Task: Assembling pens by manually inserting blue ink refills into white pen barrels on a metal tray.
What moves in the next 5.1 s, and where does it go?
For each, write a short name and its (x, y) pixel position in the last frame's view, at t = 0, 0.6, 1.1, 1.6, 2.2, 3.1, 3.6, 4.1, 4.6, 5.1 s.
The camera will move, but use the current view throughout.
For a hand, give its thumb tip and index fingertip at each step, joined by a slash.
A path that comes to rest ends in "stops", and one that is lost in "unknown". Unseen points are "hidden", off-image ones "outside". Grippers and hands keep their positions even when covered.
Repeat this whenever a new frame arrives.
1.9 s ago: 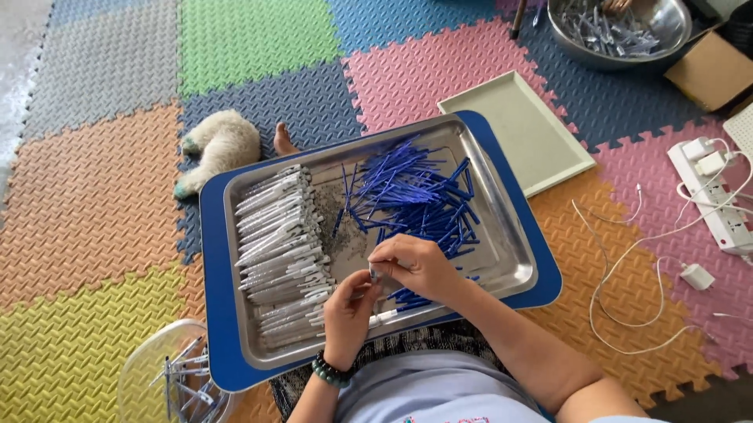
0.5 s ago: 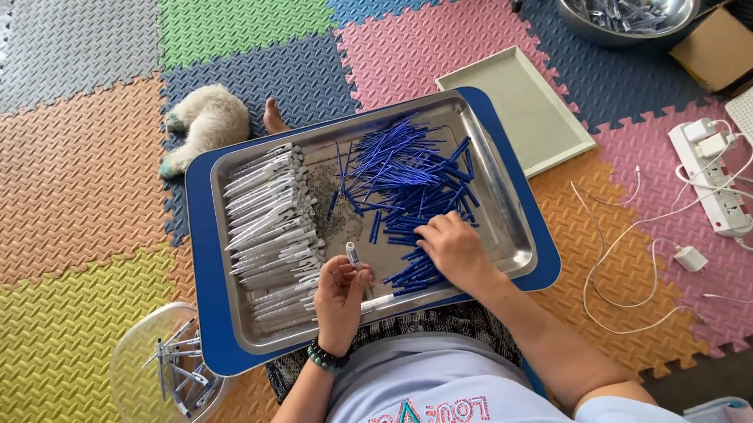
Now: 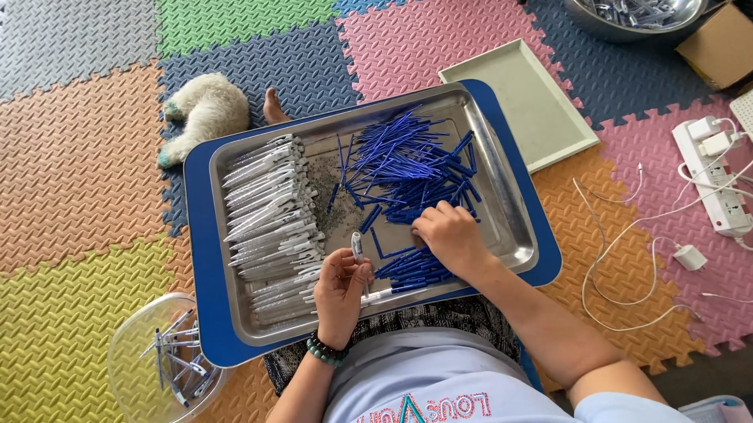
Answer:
white pen barrel: (358, 251) (363, 249) (376, 254) (371, 252) (362, 244) (375, 250) (377, 250) (380, 249) (379, 248) (151, 302)
blue pen plunger: hidden hidden hidden hidden (386, 220) (389, 226) (391, 231) (391, 236) (390, 233) (153, 276)
left hand: (367, 264)/(354, 252) (365, 264)/(360, 252) (374, 265)/(371, 253) (371, 265)/(369, 251) (362, 262)/(361, 248) (373, 272)/(371, 257) (374, 272)/(373, 258) (372, 266)/(373, 256) (372, 265)/(373, 255) (152, 318)/(142, 314)
right hand: (415, 227)/(419, 228) (404, 227)/(405, 223) (411, 216)/(403, 219) (383, 229)/(363, 229) (398, 225)/(395, 222) (396, 218)/(395, 212) (394, 226)/(394, 225) (392, 230)/(387, 234) (395, 230)/(386, 230) (365, 225)/(354, 221)

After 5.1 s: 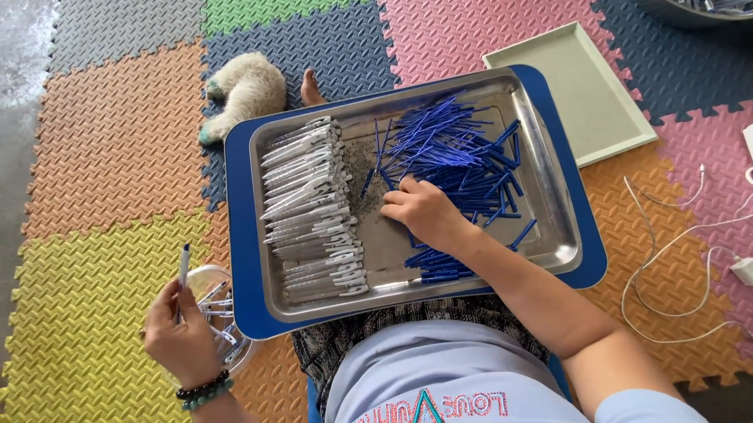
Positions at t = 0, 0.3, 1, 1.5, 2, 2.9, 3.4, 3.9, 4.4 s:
white pen barrel: hidden hidden (370, 249) (386, 254) (387, 256) (383, 248) stops
thin blue ink refill: hidden hidden hidden hidden hidden (453, 161) (417, 209) hidden hidden
left hand: (184, 288)/(175, 283) (274, 271)/(270, 258) (368, 265)/(368, 249) (386, 265)/(389, 250) (388, 265)/(390, 251) (388, 264)/(386, 246) (389, 261)/(391, 248) (387, 262)/(389, 249) (385, 261)/(385, 246)
right hand: (395, 213)/(385, 209) (392, 211)/(392, 210) (398, 229)/(393, 215) (395, 239)/(389, 226) (396, 244)/(391, 237) (470, 166)/(469, 159) (449, 191)/(448, 187) (407, 217)/(400, 217) (409, 222)/(401, 213)

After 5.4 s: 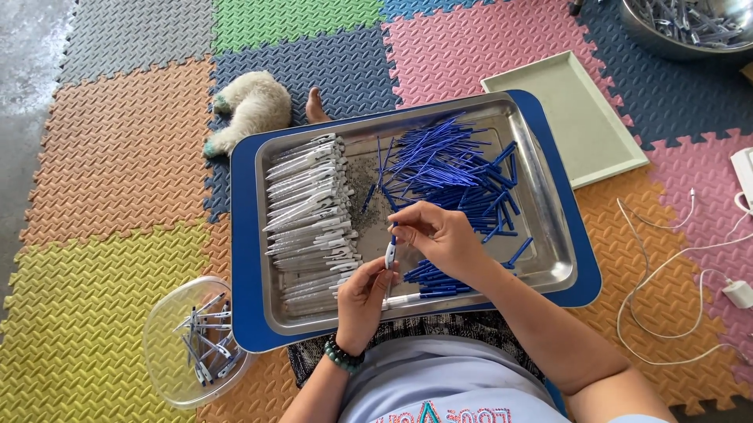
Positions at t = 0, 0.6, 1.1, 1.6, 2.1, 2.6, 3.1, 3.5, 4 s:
white pen barrel: (389, 258) (394, 255) (392, 254) (390, 261) (206, 289) hidden hidden hidden hidden
white pen barrel: hidden hidden hidden hidden hidden hidden (368, 262) (381, 261) (386, 256)
left hand: (390, 275)/(392, 259) (390, 279)/(394, 261) (386, 272)/(389, 258) (382, 278)/(387, 265) (199, 304)/(187, 291) (326, 289)/(326, 279) (367, 279)/(370, 264) (378, 278)/(381, 264) (388, 269)/(390, 255)
right hand: (399, 236)/(392, 221) (410, 227)/(409, 217) (405, 232)/(399, 234) (404, 239)/(397, 241) (391, 277)/(395, 275) (400, 257)/(392, 255) (390, 245)/(389, 230) (390, 252)/(389, 244) (463, 181)/(462, 177)

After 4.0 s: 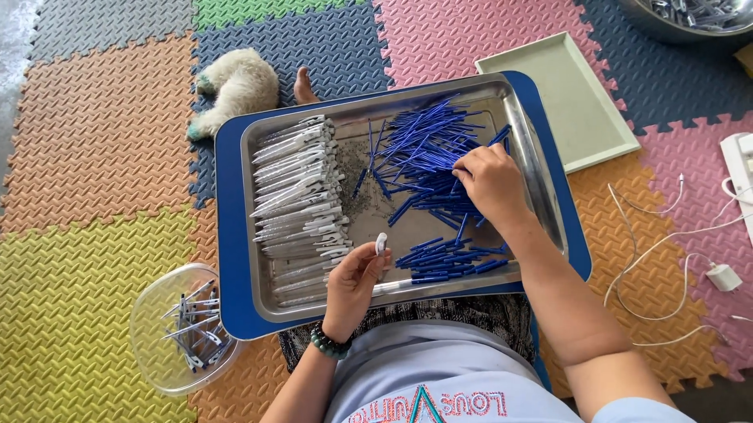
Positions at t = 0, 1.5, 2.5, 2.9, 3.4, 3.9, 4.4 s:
white pen barrel: (380, 247) (388, 248) (374, 243) (381, 245) (385, 245) (388, 242) (394, 238)
thin blue ink refill: (445, 169) (395, 222) hidden hidden hidden hidden hidden
blue pen plunger: hidden hidden (383, 214) (388, 228) (392, 222) (394, 223) (402, 216)
right hand: (458, 170)/(457, 166) (401, 206)/(392, 201) (393, 217)/(390, 213) (398, 223)/(387, 215) (400, 210)/(393, 203) (401, 217)/(392, 214) (410, 205)/(404, 207)

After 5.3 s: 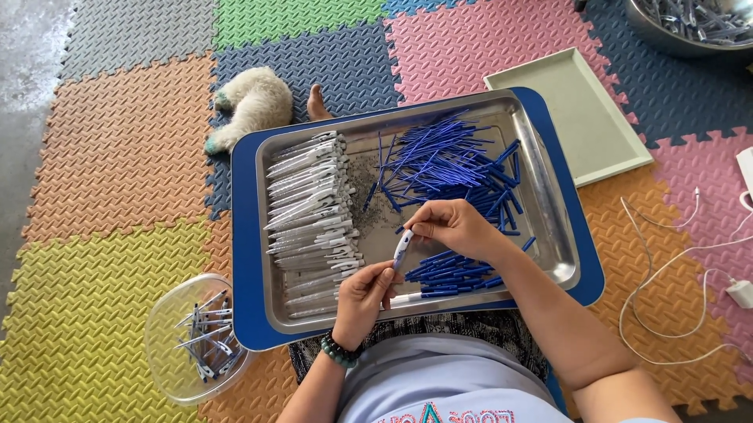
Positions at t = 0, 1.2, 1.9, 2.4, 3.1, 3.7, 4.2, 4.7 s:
white pen barrel: hidden hidden (380, 253) (394, 256) (390, 245) (394, 245) (403, 245) (406, 247)
thin blue ink refill: hidden hidden hidden hidden hidden (409, 199) (412, 228) (416, 228)
left hand: (388, 272)/(396, 264) (323, 275)/(325, 261) (375, 272)/(379, 259) (388, 274)/(393, 260) (389, 260)/(397, 246) (392, 261)/(400, 248) (399, 264)/(406, 250) (400, 264)/(408, 252)
right hand: (416, 227)/(409, 227) (398, 216)/(392, 212) (397, 229)/(397, 218) (408, 238)/(404, 229) (464, 214)/(466, 211) (420, 212)/(416, 208) (409, 219)/(405, 217) (408, 217)/(404, 216)

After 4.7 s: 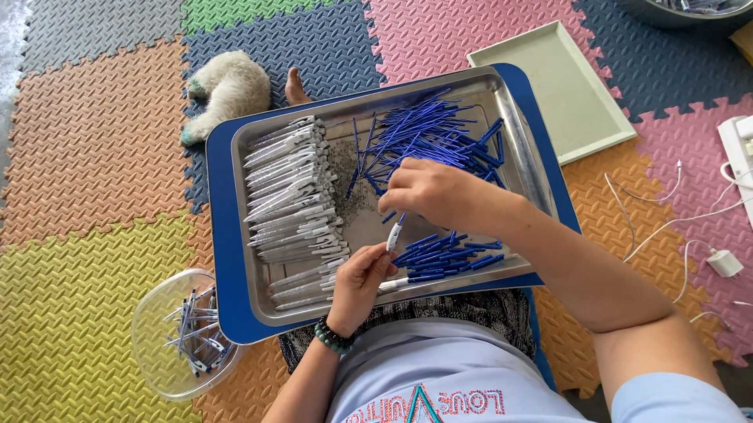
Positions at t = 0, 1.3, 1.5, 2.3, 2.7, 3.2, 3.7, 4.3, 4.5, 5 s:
white pen barrel: (392, 239) (382, 235) (385, 235) (388, 235) (391, 236) (389, 239) (387, 234) (393, 233) (392, 235) (190, 268)
blue pen plunger: hidden (393, 213) (395, 213) (395, 213) (395, 219) (395, 221) (393, 217) (401, 214) (400, 216) (195, 245)
left hand: (387, 256)/(394, 243) (379, 253)/(385, 239) (382, 254)/(388, 241) (383, 256)/(390, 243) (383, 256)/(390, 244) (382, 262)/(391, 247) (380, 261)/(387, 245) (384, 258)/(389, 242) (383, 258)/(388, 243) (185, 287)/(180, 275)
right hand: (393, 207)/(388, 207) (405, 212)/(402, 208) (404, 205)/(398, 201) (398, 205)/(390, 201) (399, 217)/(392, 218) (401, 220)/(390, 220) (394, 219)/(392, 219) (406, 210)/(398, 210) (403, 214)/(395, 211) (381, 254)/(379, 252)

